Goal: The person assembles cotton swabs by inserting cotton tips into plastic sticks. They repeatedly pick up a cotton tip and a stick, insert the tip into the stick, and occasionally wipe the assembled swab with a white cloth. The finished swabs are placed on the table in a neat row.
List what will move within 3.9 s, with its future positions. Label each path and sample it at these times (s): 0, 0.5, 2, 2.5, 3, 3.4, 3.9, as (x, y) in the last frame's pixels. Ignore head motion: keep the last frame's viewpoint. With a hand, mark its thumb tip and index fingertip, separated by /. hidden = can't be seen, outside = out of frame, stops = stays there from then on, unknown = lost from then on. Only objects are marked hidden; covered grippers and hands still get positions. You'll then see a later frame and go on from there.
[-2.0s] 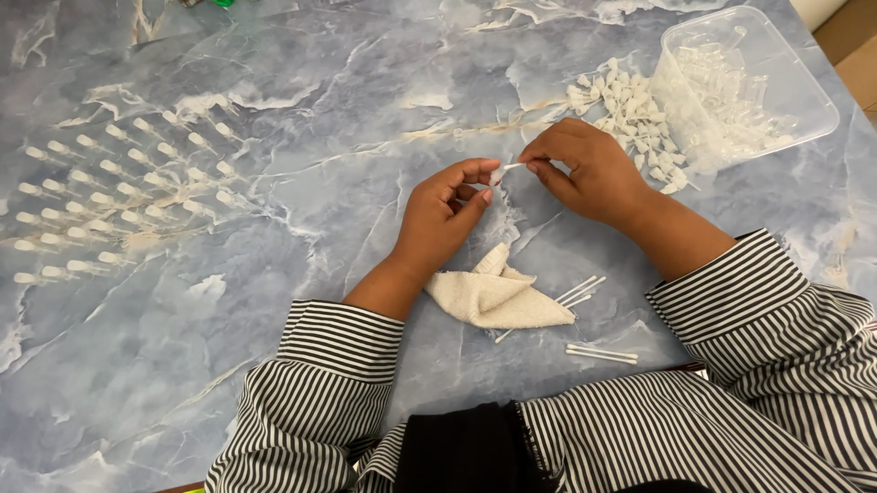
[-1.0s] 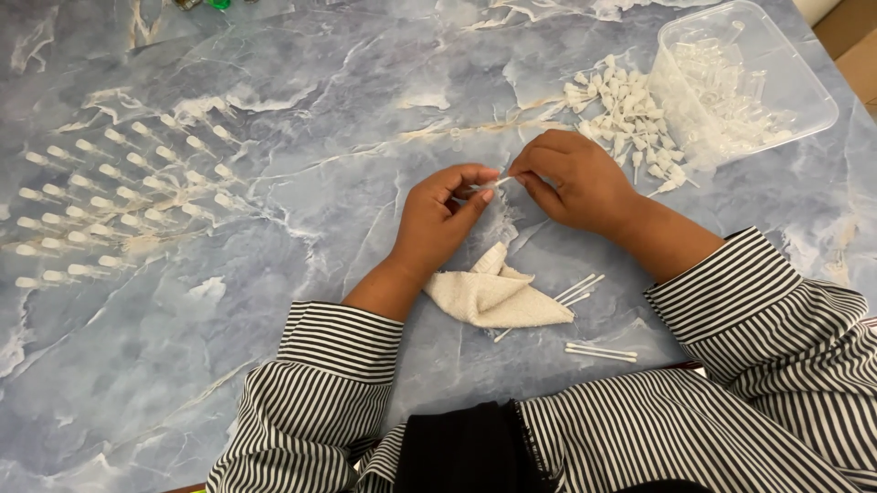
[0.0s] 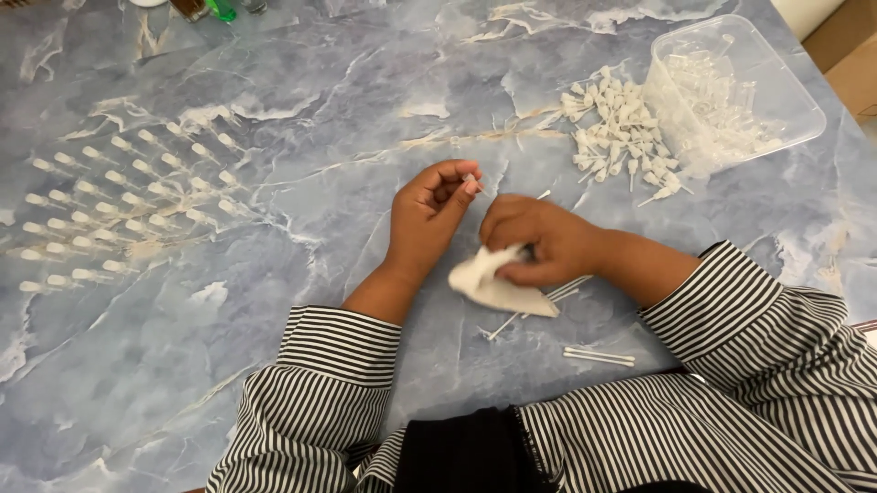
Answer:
white cloth: (496, 282) (501, 179) (498, 217) (496, 217) (476, 275) (491, 300) (491, 300)
white cotton swab: (539, 197) (539, 197) (539, 197) (539, 197) (539, 197) (539, 197) (513, 194)
small white cap with stem: (471, 182) hidden (492, 196) (492, 197) (477, 183) stops
left hand: (474, 184)/(473, 166) (490, 198)/(486, 182) (497, 200)/(492, 186) (500, 201)/(493, 184) (468, 179)/(473, 169) (468, 183)/(475, 167) (478, 183)/(479, 168)
right hand: (492, 278)/(490, 263) (517, 189)/(513, 127) (504, 201)/(509, 199) (505, 199)/(510, 201) (495, 274)/(480, 256) (506, 201)/(500, 195) (510, 193)/(524, 190)

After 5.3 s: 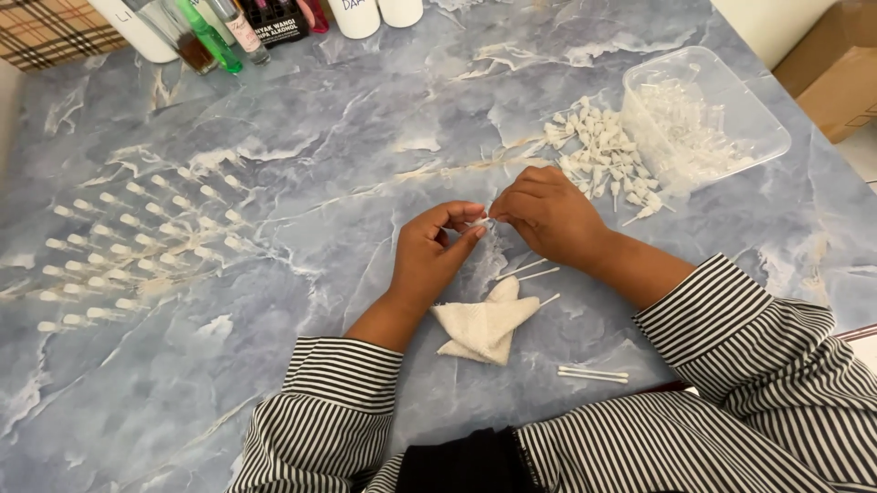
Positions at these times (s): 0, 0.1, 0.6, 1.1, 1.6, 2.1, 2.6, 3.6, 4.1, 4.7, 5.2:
white cotton swab: (486, 219) (487, 218) (486, 215) (502, 241) (518, 266) stops
small white cap with stem: (477, 225) (477, 222) (477, 221) (460, 206) (477, 220) (458, 153) (444, 170) (446, 179) (442, 141) (454, 124) (451, 138)
small clear vial: hidden hidden hidden hidden hidden hidden (442, 181) (447, 189) (447, 160) (457, 150) (433, 155)
left hand: (485, 230)/(481, 210) (483, 228)/(479, 208) (483, 229)/(479, 210) (459, 209)/(455, 200) (479, 219)/(474, 215) (444, 189)/(435, 155) (442, 193)/(443, 174) (446, 193)/(447, 179) (449, 173)/(446, 147) (447, 171)/(454, 150) (438, 168)/(420, 147)
right hand: (495, 212)/(500, 214) (495, 213)/(500, 215) (494, 208)/(499, 210) (480, 261)/(475, 251) (478, 227)/(475, 215) (462, 154)/(461, 144) (454, 164)/(449, 160) (453, 188)/(447, 174) (447, 174)/(438, 132) (452, 159)/(453, 116) (455, 164)/(457, 132)

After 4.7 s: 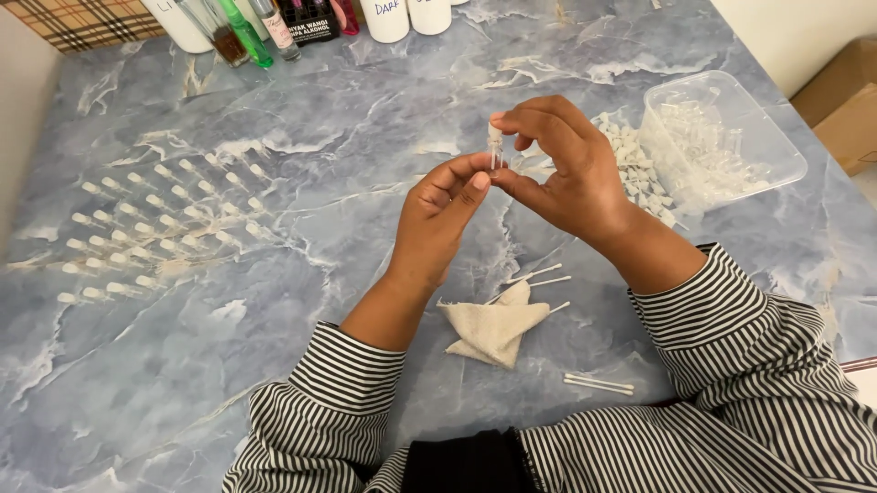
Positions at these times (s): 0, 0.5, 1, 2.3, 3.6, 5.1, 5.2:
small white cap with stem: (495, 130) (490, 144) (495, 148) (474, 159) (174, 271) hidden hidden
small clear vial: (496, 155) (471, 159) (483, 165) (476, 177) (186, 284) hidden hidden
left hand: (484, 175)/(491, 155) (475, 172)/(458, 150) (488, 181)/(467, 154) (478, 190)/(466, 161) (185, 309)/(167, 283) (315, 259)/(317, 249) (372, 242)/(379, 230)
right hand: (490, 164)/(496, 122) (493, 169)/(498, 137) (496, 159)/(504, 141) (476, 180)/(480, 159) (197, 276)/(192, 268) (403, 237)/(395, 226) (448, 223)/(442, 214)

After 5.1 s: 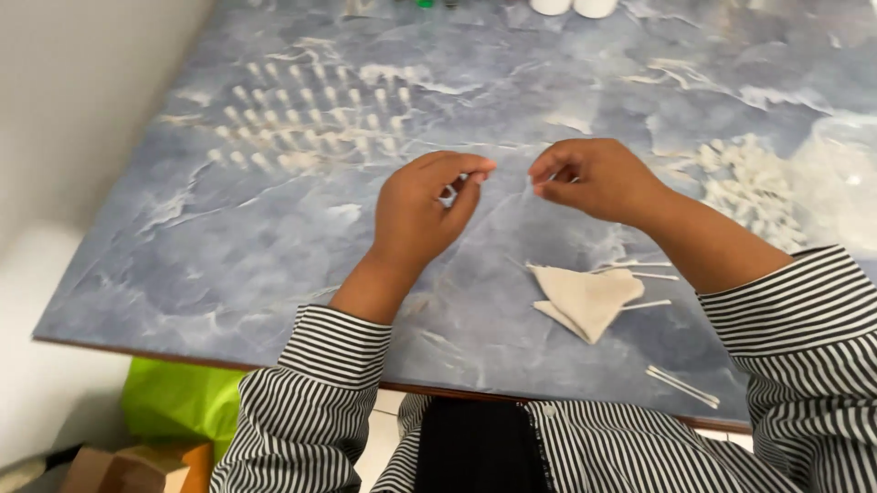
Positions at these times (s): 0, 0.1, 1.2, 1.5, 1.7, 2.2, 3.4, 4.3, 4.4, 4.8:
left hand: (480, 174)/(490, 164) (537, 175)/(552, 164) (625, 212)/(656, 176) (624, 210)/(655, 174) (623, 210)/(654, 174) (627, 213)/(654, 178) (874, 147)/outside (830, 139)/(837, 162) (824, 144)/(861, 149) outside
right hand: (542, 189)/(536, 177) (585, 190)/(579, 181) (604, 223)/(595, 207) (602, 224)/(594, 208) (603, 225)/(593, 209) (606, 226)/(598, 209) outside (859, 174)/(855, 157) (852, 171)/(856, 152) outside

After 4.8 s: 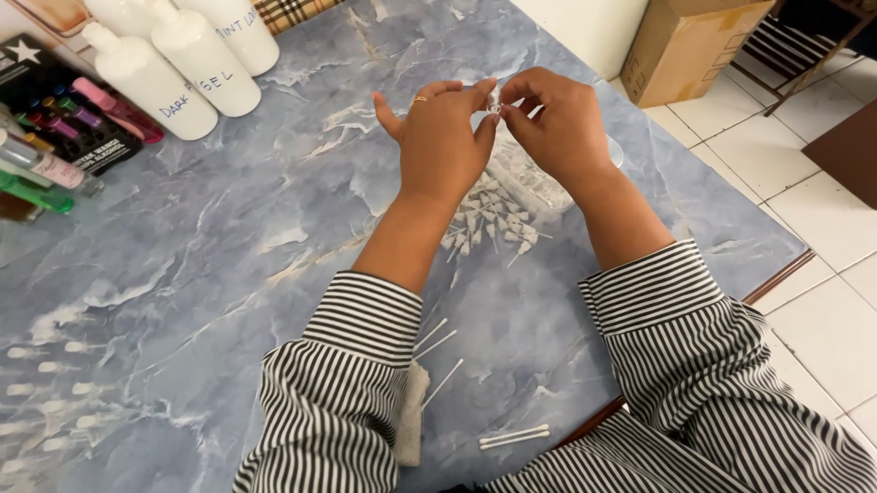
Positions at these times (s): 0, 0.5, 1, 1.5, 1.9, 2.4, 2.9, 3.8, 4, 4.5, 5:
white cloth: (410, 411) (410, 411) (410, 411) (410, 411) (410, 411) (410, 411) (410, 411) (410, 411) (410, 411) (393, 412) (408, 216)
small clear vial: (493, 103) (386, 216) (337, 264) (330, 265) (333, 269) (337, 268) (333, 266) (329, 265) (315, 270) stops
left hand: (491, 119)/(497, 87) (389, 239)/(375, 199) (339, 278)/(335, 252) (332, 282)/(324, 254) (334, 285)/(326, 258) (345, 291)/(326, 264) (330, 287)/(309, 261) (329, 287)/(320, 263) stops
right hand: (512, 111)/(504, 104) (395, 223)/(394, 206) (343, 278)/(342, 262) (352, 283)/(345, 269) (353, 287)/(345, 276) (350, 274)/(343, 261) (353, 270)/(347, 257) (347, 284)/(342, 272) (333, 373)/(332, 355) (334, 447)/(338, 435) (396, 206)/(408, 201)

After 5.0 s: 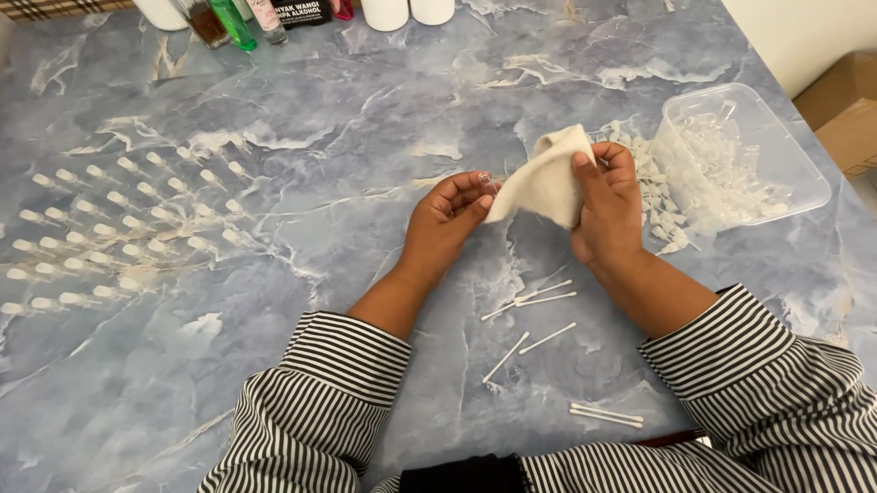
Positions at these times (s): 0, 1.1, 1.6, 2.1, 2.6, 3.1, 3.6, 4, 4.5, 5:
white cloth: (548, 178) (514, 191) (502, 219) (495, 223) stops
left hand: (488, 199)/(486, 175) (494, 203)/(492, 179) (499, 207)/(496, 184) (499, 209)/(496, 186) (502, 210)/(496, 186) (493, 205)/(488, 185) (490, 202)/(490, 188) (499, 209)/(494, 186) (491, 203)/(489, 187) (499, 207)/(494, 187)
right hand: (582, 155)/(591, 155) (510, 213)/(535, 203) (520, 195)/(522, 175) (510, 198)/(510, 190) (513, 194)/(518, 197) stops

